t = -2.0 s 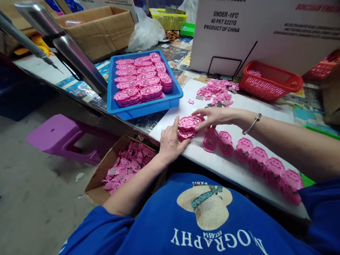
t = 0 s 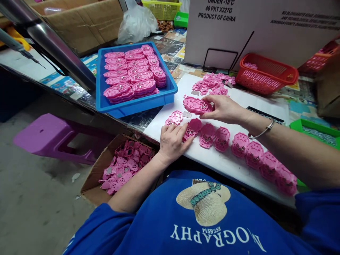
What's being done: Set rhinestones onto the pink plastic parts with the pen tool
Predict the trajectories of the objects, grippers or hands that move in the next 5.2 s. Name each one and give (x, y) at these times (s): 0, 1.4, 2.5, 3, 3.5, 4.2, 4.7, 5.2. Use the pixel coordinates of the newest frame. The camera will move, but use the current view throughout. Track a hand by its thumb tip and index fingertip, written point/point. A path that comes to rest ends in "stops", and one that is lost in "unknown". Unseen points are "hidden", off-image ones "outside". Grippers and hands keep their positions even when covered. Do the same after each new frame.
stack of pink plastic parts: (197, 106) (198, 105) (234, 112) (227, 113) (244, 109) (245, 115) (250, 115) (250, 115)
pink plastic part: (174, 120) (163, 118) (163, 116) (163, 116) (163, 116) (163, 116) hidden hidden
pink plastic part: hidden (174, 120) hidden (187, 121) stops
pink plastic part: hidden hidden (206, 113) (205, 111) stops
left hand: (194, 136)/(188, 124) (167, 123)/(165, 118) (196, 113)/(201, 103) (199, 106)/(202, 102) (201, 117)/(201, 101) (220, 124)/(220, 119) (207, 101)/(209, 98) (205, 105)/(203, 102)
right hand: (201, 116)/(201, 107) (201, 114)/(206, 110) (221, 119)/(233, 118) (214, 120)/(226, 117) (226, 115)/(243, 112) (228, 122)/(238, 121) (233, 112)/(232, 113) unknown

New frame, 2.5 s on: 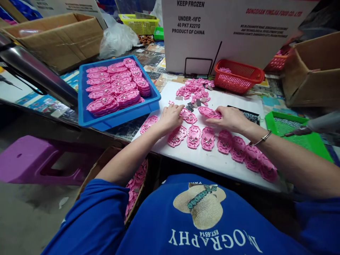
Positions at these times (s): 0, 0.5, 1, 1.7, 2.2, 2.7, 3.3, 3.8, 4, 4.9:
stack of pink plastic parts: (209, 113) (203, 114) (216, 110) (215, 115) stops
pink plastic part: (188, 116) (186, 114) (182, 113) (181, 115) stops
left hand: (182, 117)/(185, 107) (183, 110)/(186, 106) (186, 120)/(184, 105) (204, 125)/(204, 119) (190, 105)/(192, 102) (190, 108)/(188, 106) (191, 105)/(191, 104) stops
right hand: (204, 120)/(216, 118) (199, 121)/(210, 117) (209, 115)/(223, 111) (211, 122)/(220, 119) (214, 112)/(214, 113) unknown

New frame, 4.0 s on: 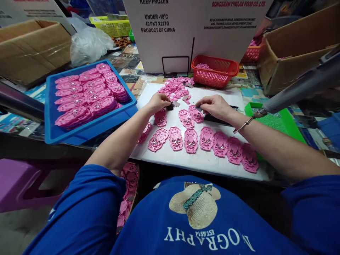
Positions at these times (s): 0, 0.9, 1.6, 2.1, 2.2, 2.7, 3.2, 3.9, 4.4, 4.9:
small dark rectangular plate: (169, 107) (169, 106) (169, 106) (170, 104) (170, 104) (174, 108) (167, 111) (160, 120) hidden hidden
small grey rectangular plate: hidden (185, 98) (182, 102) (185, 122) (186, 122) hidden hidden hidden hidden hidden
small grey rectangular plate: hidden hidden hidden hidden hidden hidden (157, 110) (151, 111) (140, 121) (137, 131)
left hand: (171, 105)/(170, 104) (171, 104)/(168, 104) (172, 103)/(168, 103) (173, 99)/(166, 100) (173, 100)/(166, 101) (172, 106)/(165, 107) (158, 107)/(157, 105) (149, 109)/(147, 108) (137, 125)/(136, 123) (137, 138)/(138, 137)
right hand: (202, 108)/(194, 105) (192, 102)/(192, 104) (188, 103)/(181, 101) (185, 122)/(186, 123) (185, 122)/(186, 124) (174, 109)/(175, 108) (168, 112)/(166, 111) (160, 112)/(159, 114) (144, 118)/(144, 120) (138, 132)/(139, 129)

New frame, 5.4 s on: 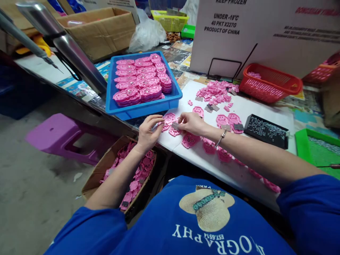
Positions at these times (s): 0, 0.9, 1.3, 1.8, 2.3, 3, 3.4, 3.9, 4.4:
small grey rectangular plate: hidden (210, 108) (211, 105) (212, 104) (191, 106) (165, 123) stops
small grey rectangular plate: hidden hidden hidden hidden (195, 101) (169, 113) (192, 132) (189, 139) hidden
small grey rectangular plate: hidden hidden hidden hidden hidden (149, 119) (164, 121) (181, 120) (213, 132)
left hand: (163, 123)/(165, 121) (197, 103)/(200, 101) (199, 103)/(200, 100) (200, 98)/(200, 98) (185, 103)/(185, 100) (152, 117)/(151, 114) (168, 120)/(167, 115) (184, 123)/(184, 115) (213, 133)/(217, 129)
right hand: (177, 127)/(178, 125) (215, 111)/(217, 106) (210, 109)/(213, 108) (210, 107)/(215, 103) (189, 109)/(196, 104) (169, 119)/(173, 116) (192, 135)/(193, 136) (194, 135)/(196, 136) (221, 120)/(223, 123)

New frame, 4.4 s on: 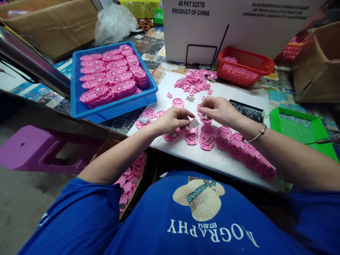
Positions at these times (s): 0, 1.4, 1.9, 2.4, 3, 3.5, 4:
small grey rectangular plate: (193, 123) (192, 135) (192, 135) (192, 135) hidden hidden hidden
small grey rectangular plate: hidden (191, 98) (191, 86) (200, 117) (204, 130) (208, 134) (212, 138)
small grey rectangular plate: hidden (209, 78) (216, 95) (233, 125) (233, 123) (231, 137) (225, 141)
left hand: (191, 124)/(196, 119) (191, 100)/(190, 98) (193, 89)/(195, 87) (205, 122)/(201, 113) (205, 133)/(206, 127) (211, 136)/(209, 128) (214, 140)/(214, 129)
right hand: (199, 110)/(201, 112) (211, 80)/(212, 79) (222, 102)/(214, 95) (242, 125)/(234, 127) (236, 122)/(230, 124) (232, 136)/(229, 137) (224, 143)/(223, 142)

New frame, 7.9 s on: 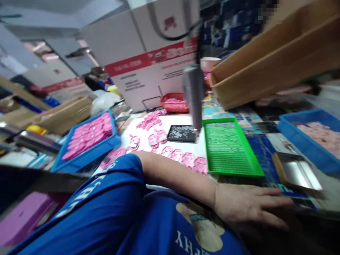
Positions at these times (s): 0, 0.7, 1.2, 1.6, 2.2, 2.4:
left hand: (257, 230)/(281, 220) (118, 163)/(127, 161) (132, 126)/(138, 123) (137, 127)/(143, 123) (135, 127)/(139, 124) (136, 126)/(137, 123)

